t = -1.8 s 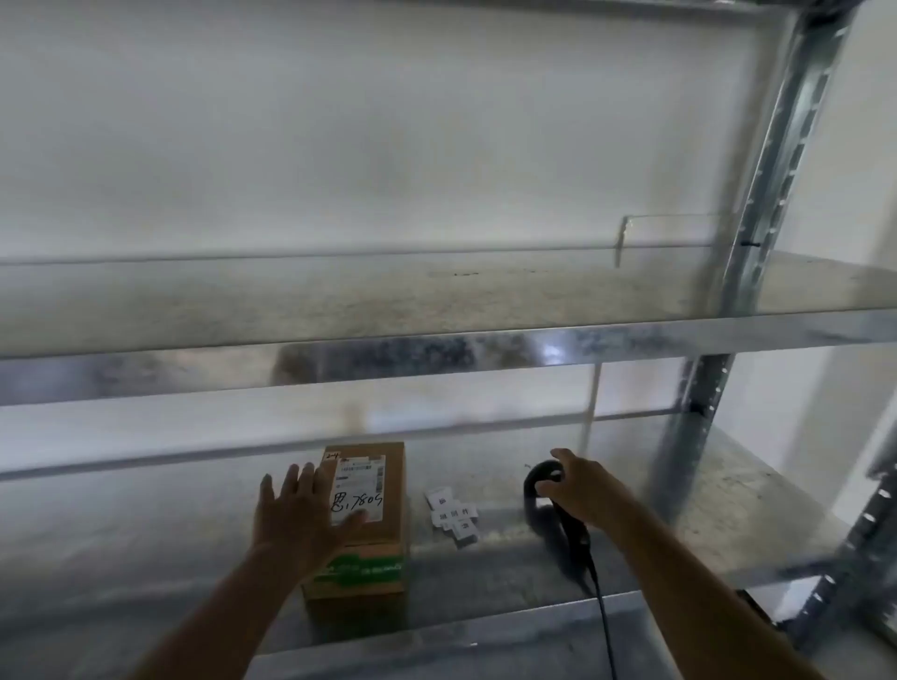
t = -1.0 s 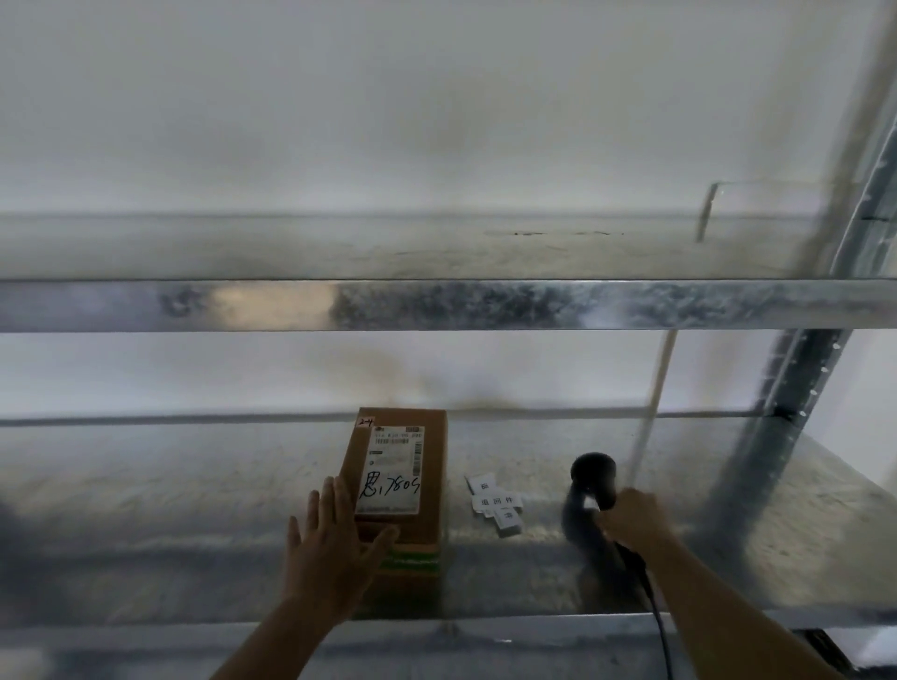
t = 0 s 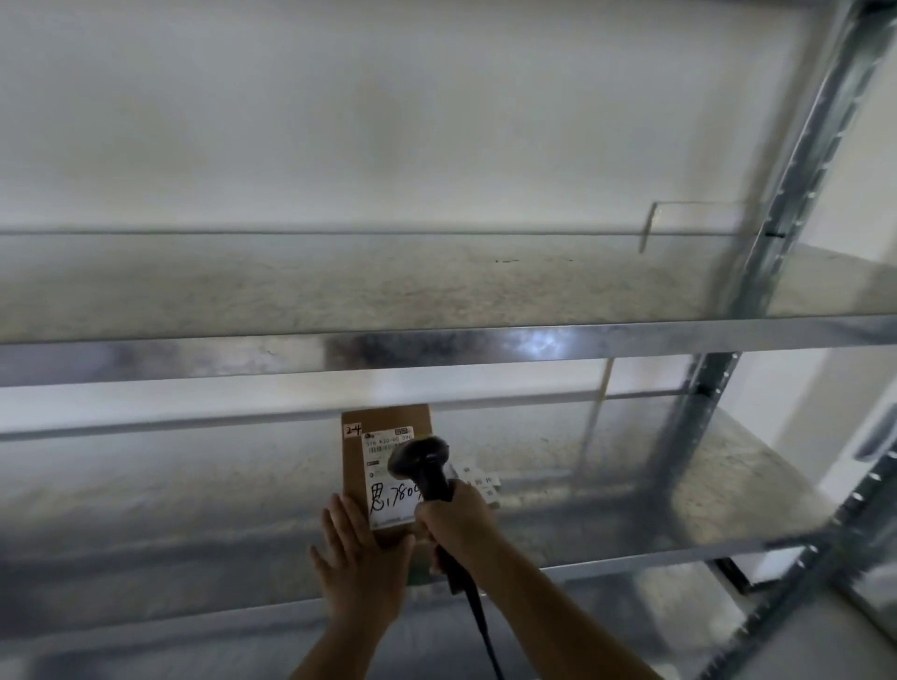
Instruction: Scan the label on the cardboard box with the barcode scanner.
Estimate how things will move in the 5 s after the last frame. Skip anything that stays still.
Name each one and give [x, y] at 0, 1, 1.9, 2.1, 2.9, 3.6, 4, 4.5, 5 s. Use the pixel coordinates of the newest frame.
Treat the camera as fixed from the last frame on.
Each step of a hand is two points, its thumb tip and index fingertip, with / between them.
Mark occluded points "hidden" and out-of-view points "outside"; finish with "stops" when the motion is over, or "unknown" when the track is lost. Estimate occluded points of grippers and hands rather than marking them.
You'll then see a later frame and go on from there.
black corded barcode scanner: [436, 494] [422, 522] [457, 489] [452, 489] [461, 477] [469, 470] [511, 465] [577, 468] [582, 501]
left hand: [422, 541]/[344, 500] [397, 527]/[345, 522] [410, 527]/[354, 529] [410, 531]/[350, 524] [414, 541]/[340, 507] [409, 529]/[341, 497] [403, 515]/[343, 479] [401, 490]/[351, 458] [401, 491]/[353, 458]
right hand: [414, 516]/[420, 507] [400, 537]/[398, 532] [436, 507]/[437, 513] [433, 511]/[433, 516] [442, 500]/[438, 501] [450, 491]/[448, 493] [494, 485]/[494, 483] [570, 477]/[575, 475] [581, 505]/[585, 506]

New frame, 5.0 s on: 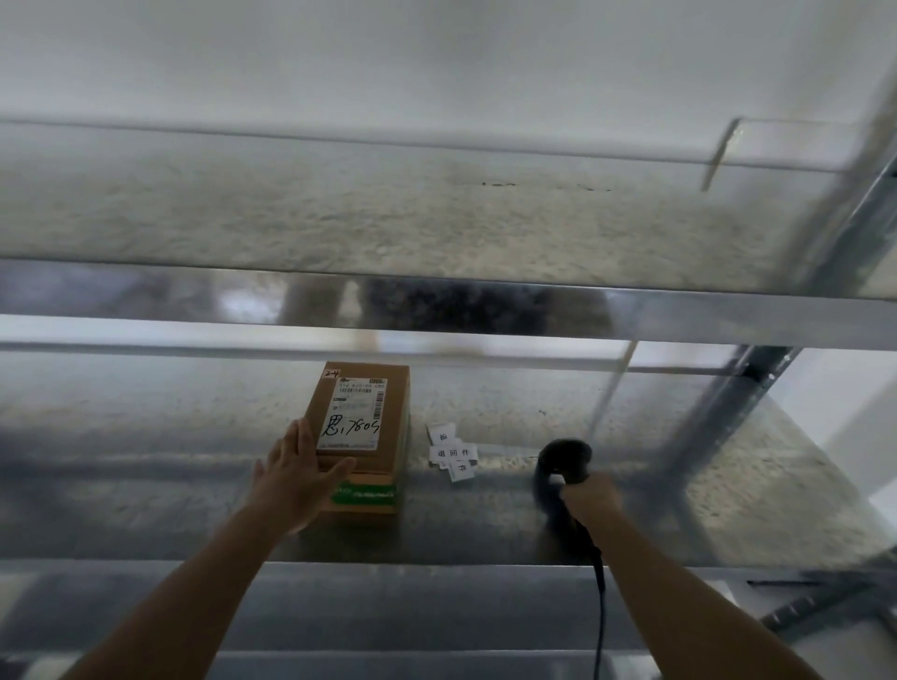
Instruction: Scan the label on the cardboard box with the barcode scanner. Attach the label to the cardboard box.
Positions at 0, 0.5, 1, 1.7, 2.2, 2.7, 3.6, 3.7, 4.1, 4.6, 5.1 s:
white sticker label with Chinese characters: [454, 453] [454, 453] [454, 453] [447, 456] [433, 435] [345, 401] [288, 445] [283, 438] [294, 442] [307, 445] [384, 418]
left hand: [350, 458]/[303, 413] [350, 460]/[304, 415] [352, 457]/[305, 410] [352, 459]/[305, 413] [350, 442]/[305, 406] [335, 423]/[339, 432] [258, 447]/[274, 470] [257, 442]/[274, 461] [274, 443]/[286, 461] [290, 441]/[304, 456] [278, 461]/[281, 473]
right hand: [567, 496]/[573, 497] [565, 484]/[575, 489] [478, 440]/[475, 422] [468, 451]/[465, 449] [446, 450]/[443, 431] [345, 376]/[355, 383] [276, 445]/[288, 432] [263, 467]/[275, 436] [259, 445]/[281, 432] [305, 432]/[314, 433] [417, 407]/[412, 412]

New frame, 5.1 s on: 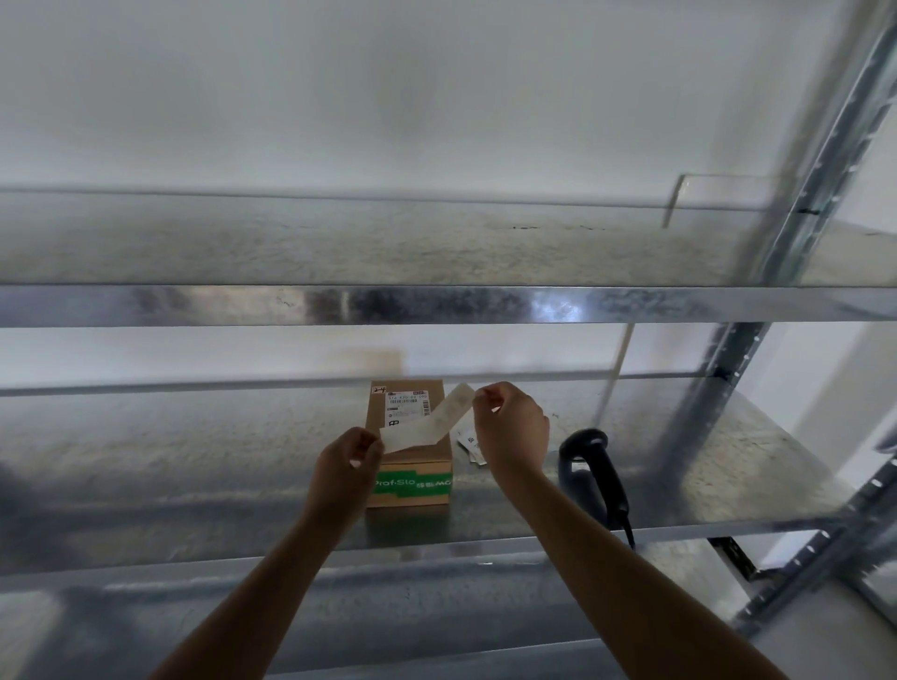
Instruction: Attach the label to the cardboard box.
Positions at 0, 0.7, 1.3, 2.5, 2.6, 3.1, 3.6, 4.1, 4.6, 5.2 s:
cardboard box with shipping label and green tape: [409, 446] [409, 446] [409, 446] [409, 446] [409, 446] [409, 446] [412, 441] [413, 452] [415, 471] [410, 468]
white sticker label with Chinese characters: [453, 407] [485, 433] [478, 426] [409, 396] [407, 396] [417, 397] [455, 386] [426, 372] [397, 387] [394, 393]
curled white backing paper: [406, 436] [418, 160] [421, 253] stops
left hand: [380, 441]/[384, 449] [395, 156]/[393, 187] [419, 233]/[405, 223] [388, 409]/[394, 416] [385, 408]/[390, 416] [391, 403]/[396, 405] [410, 440]/[377, 404] [423, 486]/[379, 446] [415, 506]/[379, 486] [372, 393]/[352, 362]
right hand: [486, 390]/[479, 397] [510, 417]/[503, 424] [503, 408]/[494, 413] [454, 399]/[457, 401] [442, 395]/[445, 402] [438, 398]/[445, 406] [469, 391]/[475, 394] [448, 376]/[445, 383] [418, 391]/[417, 395] [415, 396]/[415, 399]

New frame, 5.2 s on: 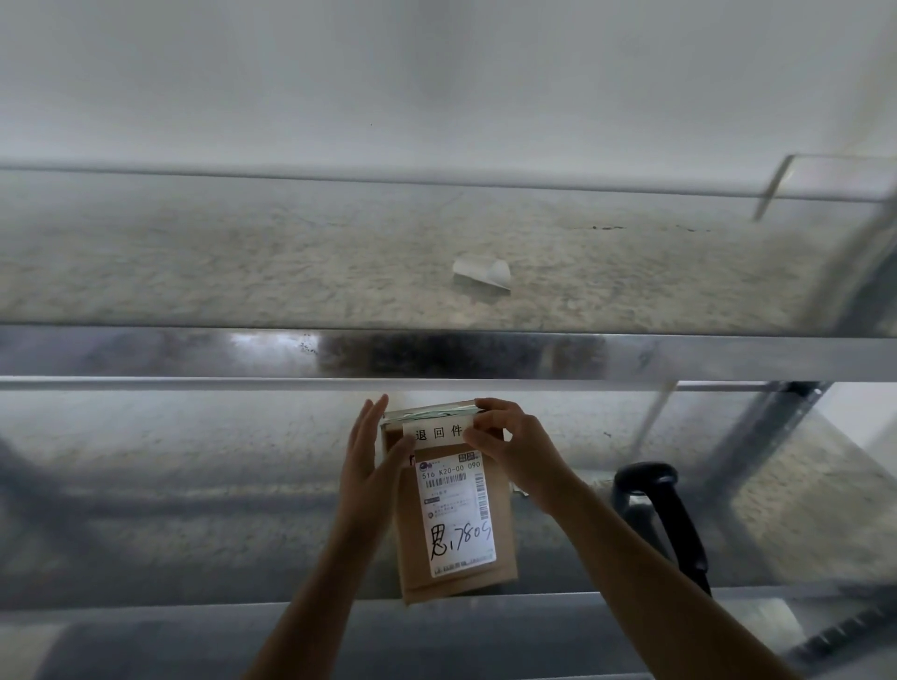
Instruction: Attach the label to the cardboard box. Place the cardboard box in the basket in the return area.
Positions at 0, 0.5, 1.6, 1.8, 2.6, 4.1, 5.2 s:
cardboard box with shipping label and green tape: [450, 505] [452, 502] [454, 501] [454, 500] [449, 494] [472, 479] outside
white sticker label with Chinese characters: [439, 432] [439, 429] [438, 427] [438, 426] [433, 418] [461, 383] outside
left hand: [414, 436]/[389, 393] [410, 439]/[398, 407] [410, 438]/[402, 412] [411, 436]/[402, 410] [408, 429]/[398, 405] [471, 567]/[401, 474] outside
right hand: [463, 435]/[462, 435] [464, 428]/[465, 425] [465, 419]/[470, 426] [462, 419]/[469, 430] [480, 557]/[516, 464] [468, 577]/[525, 470] outside

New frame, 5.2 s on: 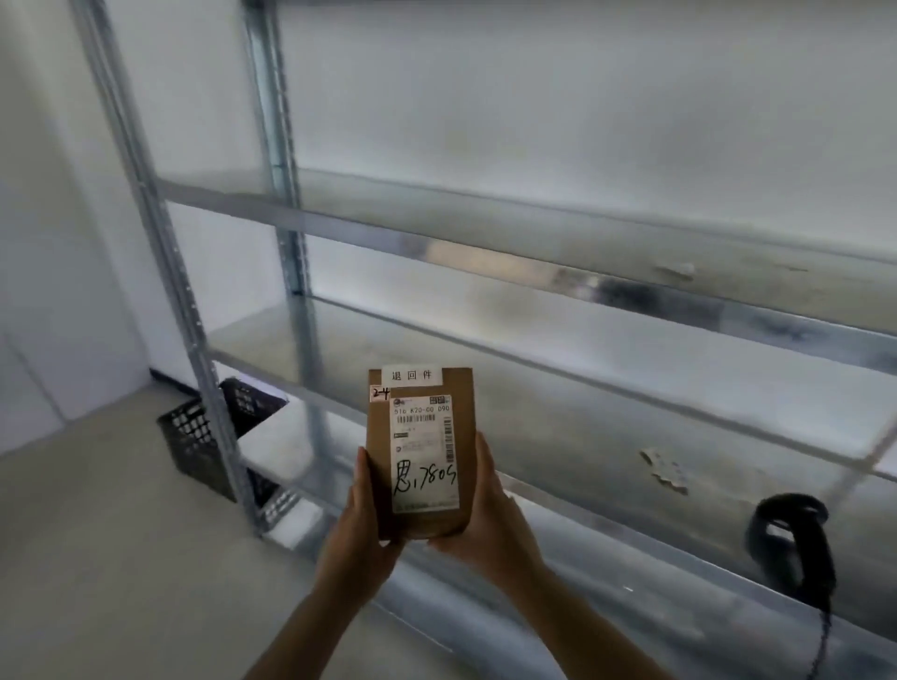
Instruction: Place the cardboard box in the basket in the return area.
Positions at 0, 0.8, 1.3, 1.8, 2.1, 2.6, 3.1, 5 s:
cardboard box with shipping label and green tape: [422, 451] outside outside outside outside outside [18, 234] [215, 421]
white sticker label with Chinese characters: [412, 376] outside outside outside outside outside [29, 204] [226, 403]
left hand: [420, 521]/[363, 444] outside outside outside outside outside [7, 266]/outside [204, 432]/[207, 413]
right hand: [410, 521]/[460, 422] outside outside outside outside outside outside/[41, 220] [194, 434]/[228, 412]

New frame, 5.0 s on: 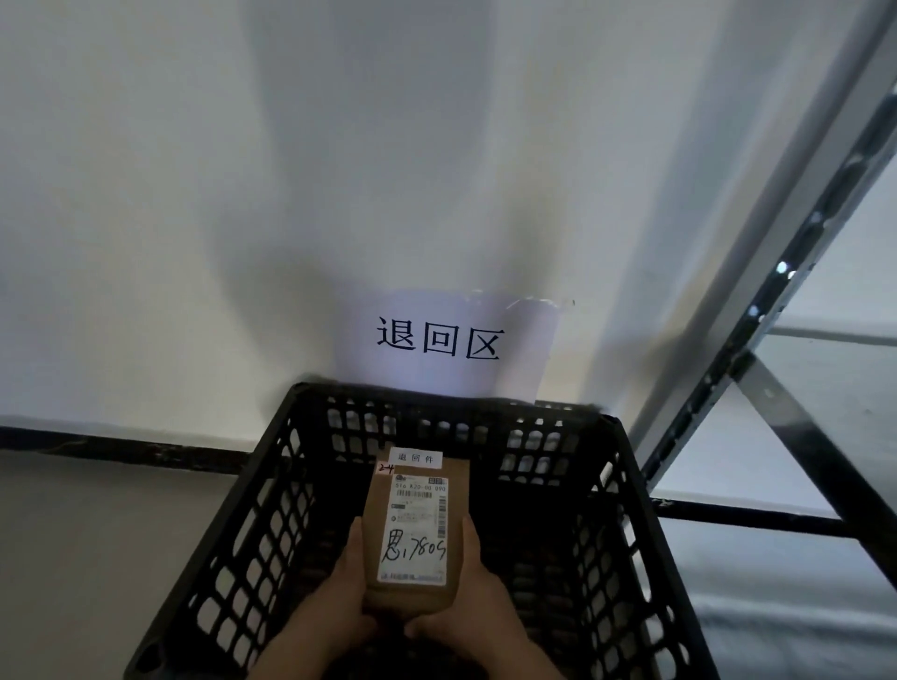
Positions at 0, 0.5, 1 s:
cardboard box with shipping label and green tape: [415, 530] [414, 561] [410, 581]
white sticker label with Chinese characters: [416, 457] [409, 499] [412, 513]
left hand: [379, 578]/[346, 507] [369, 623]/[360, 554] unknown
right hand: [401, 624]/[459, 488] [425, 652]/[453, 559] [411, 655]/[438, 569]

